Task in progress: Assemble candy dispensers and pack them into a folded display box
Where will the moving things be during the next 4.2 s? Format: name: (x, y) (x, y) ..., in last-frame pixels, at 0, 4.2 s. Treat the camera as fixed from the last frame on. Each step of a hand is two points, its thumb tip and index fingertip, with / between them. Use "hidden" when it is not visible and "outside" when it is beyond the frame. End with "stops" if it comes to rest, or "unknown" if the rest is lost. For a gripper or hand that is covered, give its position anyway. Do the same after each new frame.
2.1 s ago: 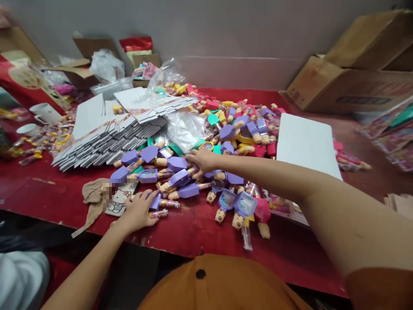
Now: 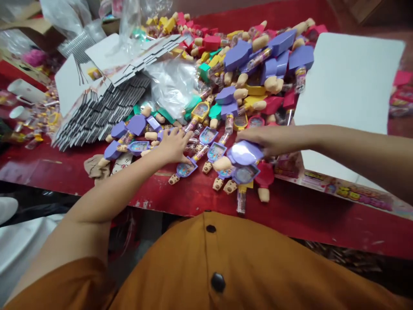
clear plastic bag: (174, 84) (188, 97)
left hand: (192, 163)/(192, 133) (123, 168)/(114, 167)
right hand: (250, 156)/(238, 150) (190, 102)/(189, 100)

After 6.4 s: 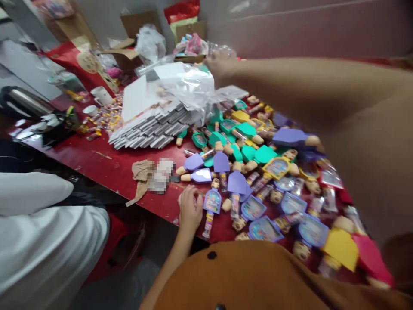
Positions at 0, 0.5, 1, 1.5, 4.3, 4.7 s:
green shovel candy dispenser: hidden hidden hidden hidden (227, 180) outside
left hand: (198, 197)/(198, 191) (197, 211)/(198, 201) outside outside (230, 183)/(216, 156) outside
right hand: (216, 84)/(204, 68) outside outside outside unknown

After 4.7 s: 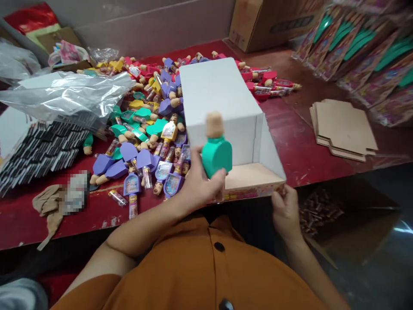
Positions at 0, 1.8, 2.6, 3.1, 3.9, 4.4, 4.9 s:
white cardboard display box: (234, 133) (260, 119) (225, 95) (260, 98) (257, 111) (265, 107) (264, 109)
green shovel candy dispenser: (217, 155) (227, 155) (217, 142) stops
green shovel candy dispenser: hidden hidden hidden hidden (304, 173) (239, 162) (245, 155)
left hand: (221, 169)/(207, 148) (239, 193)/(245, 189) (214, 183)/(224, 181) (128, 126)/(115, 126) (239, 198)/(236, 178) (231, 196)/(235, 182) (231, 197)/(236, 183)
right hand: (268, 193)/(270, 184) (220, 163)/(219, 152) (216, 153)/(225, 125) (230, 173)/(231, 162) (360, 172)/(349, 149) (236, 163)/(238, 153) (237, 161)/(250, 147)

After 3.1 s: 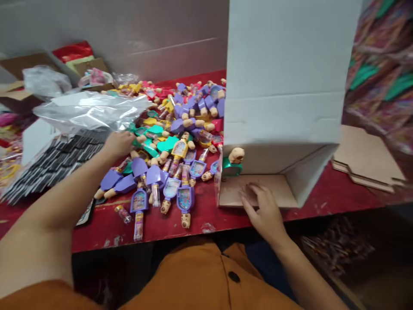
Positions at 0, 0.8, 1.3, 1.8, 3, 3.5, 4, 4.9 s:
white cardboard display box: (277, 125) (274, 137) (283, 134) (281, 135) hidden (254, 137) (257, 135) (282, 143)
green shovel candy dispenser: hidden (337, 210) (258, 188) (263, 181) (237, 179) stops
green shovel candy dispenser: hidden hidden hidden hidden hidden (129, 167) (115, 139) (261, 203)
left hand: (145, 142)/(133, 141) (255, 226)/(252, 202) (245, 223)/(250, 206) (245, 224)/(251, 209) (188, 195)/(199, 188) (125, 169)/(129, 162) (123, 145)/(105, 139) (233, 232)/(233, 223)
right hand: (244, 196)/(246, 185) (411, 220)/(390, 190) (255, 189)/(258, 180) (256, 187)/(270, 173) unknown

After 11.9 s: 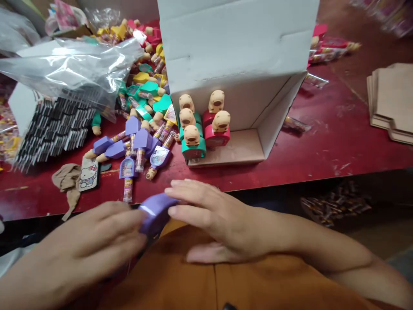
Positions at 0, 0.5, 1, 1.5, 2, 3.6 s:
purple shovel candy dispenser: (155, 214) (241, 149) (214, 147) stops
yellow shovel candy dispenser: hidden hidden (311, 90) (278, 106) hidden (241, 115)
left hand: (130, 254)/(155, 243) (234, 129)/(231, 127) (236, 128)/(242, 105) (241, 124)/(249, 90) (244, 110)/(236, 97) (133, 126)/(139, 124)
right hand: (193, 251)/(178, 222) (239, 157)/(258, 134) (206, 152)/(219, 131) (268, 113)/(282, 101) unknown

